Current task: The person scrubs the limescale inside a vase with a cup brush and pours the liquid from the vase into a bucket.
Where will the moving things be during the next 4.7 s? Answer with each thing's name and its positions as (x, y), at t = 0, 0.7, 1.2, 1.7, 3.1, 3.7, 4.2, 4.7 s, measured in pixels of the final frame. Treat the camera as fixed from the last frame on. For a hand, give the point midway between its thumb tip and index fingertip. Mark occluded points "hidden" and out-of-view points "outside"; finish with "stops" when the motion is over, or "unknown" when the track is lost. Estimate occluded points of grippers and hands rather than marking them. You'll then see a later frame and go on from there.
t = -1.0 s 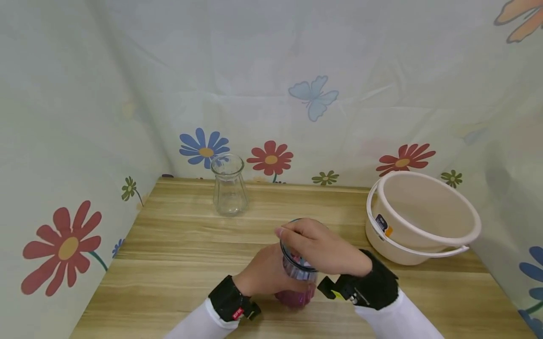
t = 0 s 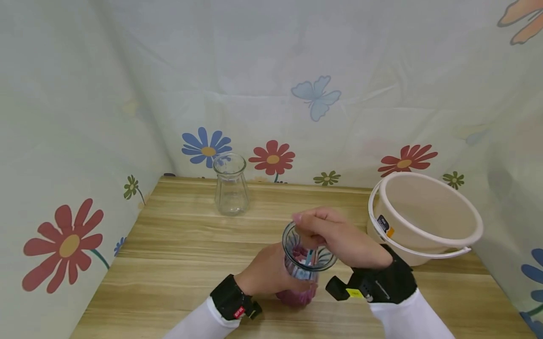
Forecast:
right hand: (308, 227) (296, 241) (299, 236) (309, 226) (295, 237) (305, 228) (306, 225) (292, 236)

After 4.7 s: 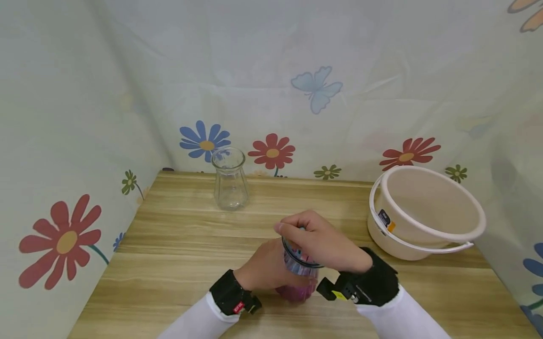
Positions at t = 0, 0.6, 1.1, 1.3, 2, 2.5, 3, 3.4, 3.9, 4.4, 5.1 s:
cup brush with white sponge head and blue handle: (302, 254) (305, 253) (309, 249) (309, 245) (305, 249) (305, 250) (307, 249) (308, 246) (301, 254) (304, 253) (312, 248)
right hand: (291, 233) (297, 227) (304, 226) (308, 222) (299, 223) (298, 227) (303, 226) (307, 223) (297, 229) (298, 232) (309, 226)

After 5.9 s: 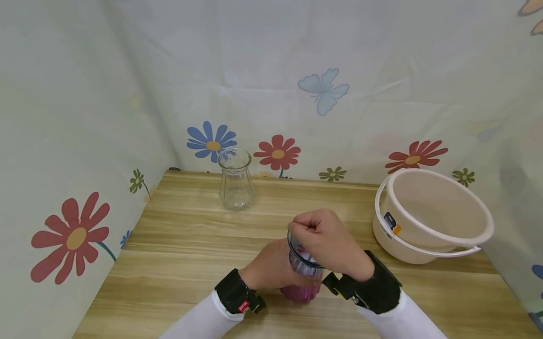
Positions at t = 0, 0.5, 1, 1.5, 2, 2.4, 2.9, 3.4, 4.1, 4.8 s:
cup brush with white sponge head and blue handle: (305, 252) (311, 253) (316, 249) (315, 250) (305, 257) (308, 257) (316, 253) (316, 253) (305, 255) (312, 249)
right hand: (303, 232) (304, 231) (313, 227) (311, 232) (304, 239) (305, 243) (313, 232) (311, 235) (300, 238) (307, 225)

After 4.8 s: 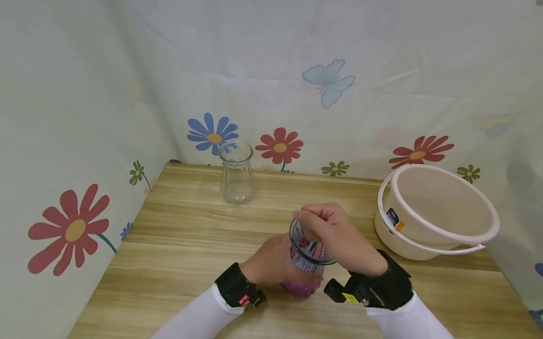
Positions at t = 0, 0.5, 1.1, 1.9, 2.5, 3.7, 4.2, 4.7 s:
cup brush with white sponge head and blue handle: (315, 247) (321, 244) (313, 255) (313, 250) (322, 242) (307, 254) (311, 248) (322, 237)
right hand: (310, 222) (322, 216) (303, 237) (305, 230) (330, 216) (302, 233) (309, 226) (333, 208)

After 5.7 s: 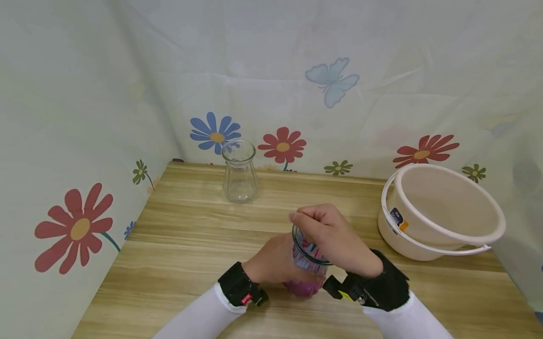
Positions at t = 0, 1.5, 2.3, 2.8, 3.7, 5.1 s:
cup brush with white sponge head and blue handle: (312, 248) (309, 249) (309, 250) (317, 244) (332, 235) hidden
right hand: (306, 225) (303, 226) (303, 227) (313, 216) (349, 201) unknown

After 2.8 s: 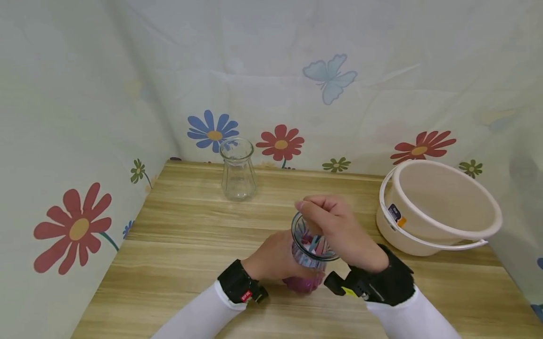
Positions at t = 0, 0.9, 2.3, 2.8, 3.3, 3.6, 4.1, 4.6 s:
cup brush with white sponge head and blue handle: (316, 241) (330, 232) hidden hidden hidden (381, 198) (363, 201) (355, 209)
right hand: (312, 213) (347, 198) unknown

